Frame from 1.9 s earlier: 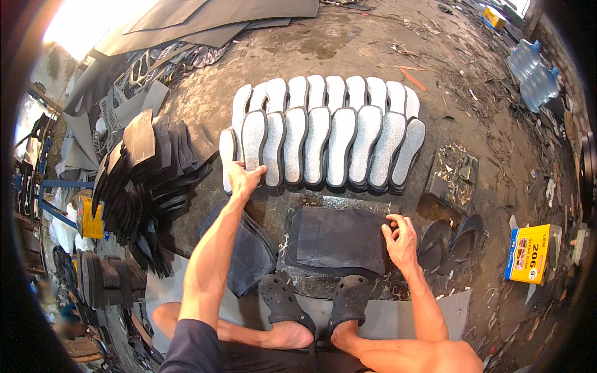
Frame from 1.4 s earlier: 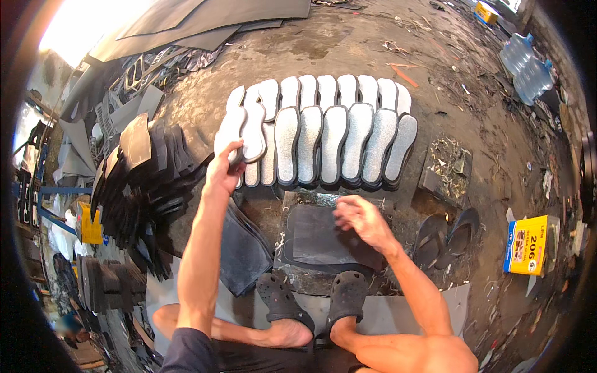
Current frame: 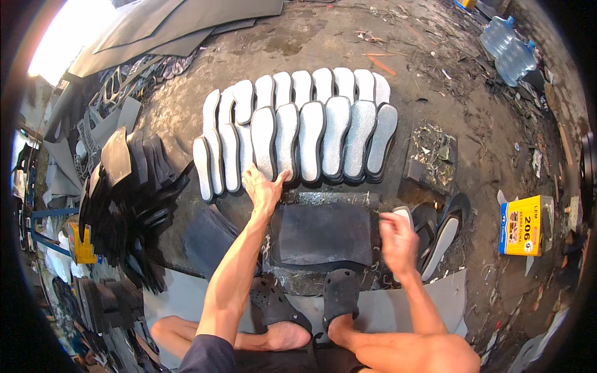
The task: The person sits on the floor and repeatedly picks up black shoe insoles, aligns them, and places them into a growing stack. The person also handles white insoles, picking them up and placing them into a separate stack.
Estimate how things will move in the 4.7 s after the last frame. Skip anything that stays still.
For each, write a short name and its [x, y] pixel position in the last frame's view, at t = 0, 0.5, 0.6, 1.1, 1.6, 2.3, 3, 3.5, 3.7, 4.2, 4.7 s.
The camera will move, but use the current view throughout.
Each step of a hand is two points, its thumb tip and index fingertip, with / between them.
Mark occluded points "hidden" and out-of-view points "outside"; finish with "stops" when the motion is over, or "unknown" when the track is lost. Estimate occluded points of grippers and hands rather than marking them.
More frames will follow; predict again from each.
white insole with black edge: [263, 143] [261, 136] [262, 136] [258, 127] [256, 137] [263, 133] [258, 130] [211, 101] [216, 118] [416, 225] [430, 233]
white insole with black edge: [286, 141] [286, 137] [287, 138] [292, 136] [429, 199] [452, 237] stops
left hand: [284, 174]/[251, 165] [269, 158]/[257, 160] [268, 154]/[261, 159] [265, 146]/[260, 146] [259, 158]/[259, 165] [268, 155]/[271, 162] [266, 155]/[252, 160] [226, 133]/[228, 135] [234, 151]/[238, 152] [372, 293]/[368, 249] [261, 134]/[232, 125]
right hand: [385, 225]/[385, 216] [282, 167]/[292, 168] [281, 163]/[284, 167] [297, 163]/[296, 164] [403, 237]/[406, 228] [406, 262]/[408, 255] [272, 119]/[272, 102] [277, 125]/[267, 116] [276, 155]/[270, 148] [412, 245]/[419, 238] [433, 256]/[444, 245]

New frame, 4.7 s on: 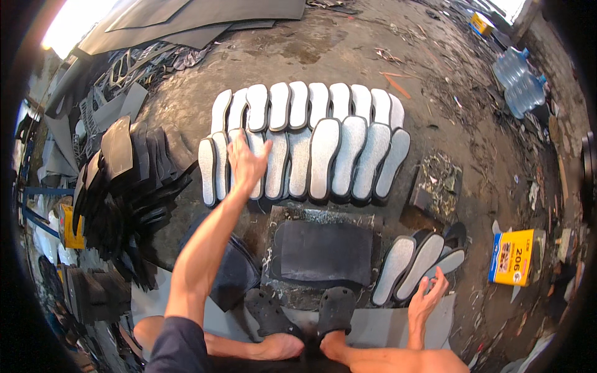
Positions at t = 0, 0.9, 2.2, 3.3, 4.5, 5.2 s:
white insole with black edge: [257, 107] [255, 77] [290, 95] [403, 217] [301, 253] [367, 281]
white insole with black edge: [279, 105] [279, 105] [303, 99] [427, 212] [434, 181] [434, 181]
left hand: [269, 144]/[239, 131] [278, 98]/[274, 110] [305, 112]/[277, 111] [405, 258]/[386, 233] [334, 294]/[337, 269] [290, 241]/[295, 226]
right hand: [426, 279]/[438, 269] [401, 267]/[404, 259] [379, 270]/[379, 261] [411, 250]/[411, 230] [378, 260]/[382, 237] [410, 275]/[408, 260]

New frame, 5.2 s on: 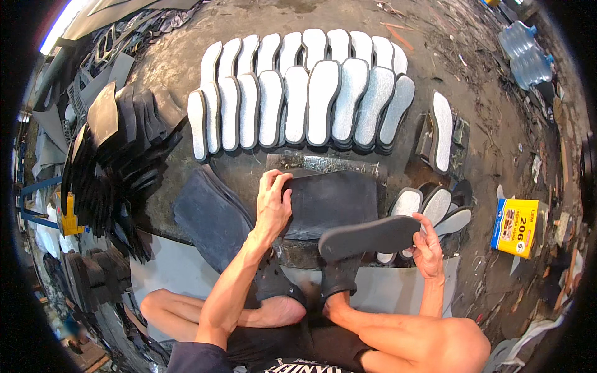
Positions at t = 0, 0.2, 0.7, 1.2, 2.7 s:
white insole with black edge: [370, 237] [375, 254] [375, 256] [333, 199] [323, 190]
black rectangular rubber sheet: [331, 202] [335, 211] [332, 211] [328, 221] [328, 221]
left hand: [288, 192]/[292, 176] [294, 220]/[297, 218] [288, 224]/[295, 214] [290, 203]/[279, 193] [282, 194]/[278, 197]
right hand: [416, 233]/[415, 215] [418, 237]/[417, 223] [412, 233]/[410, 219] [375, 201]/[383, 190] [360, 180]/[374, 152]

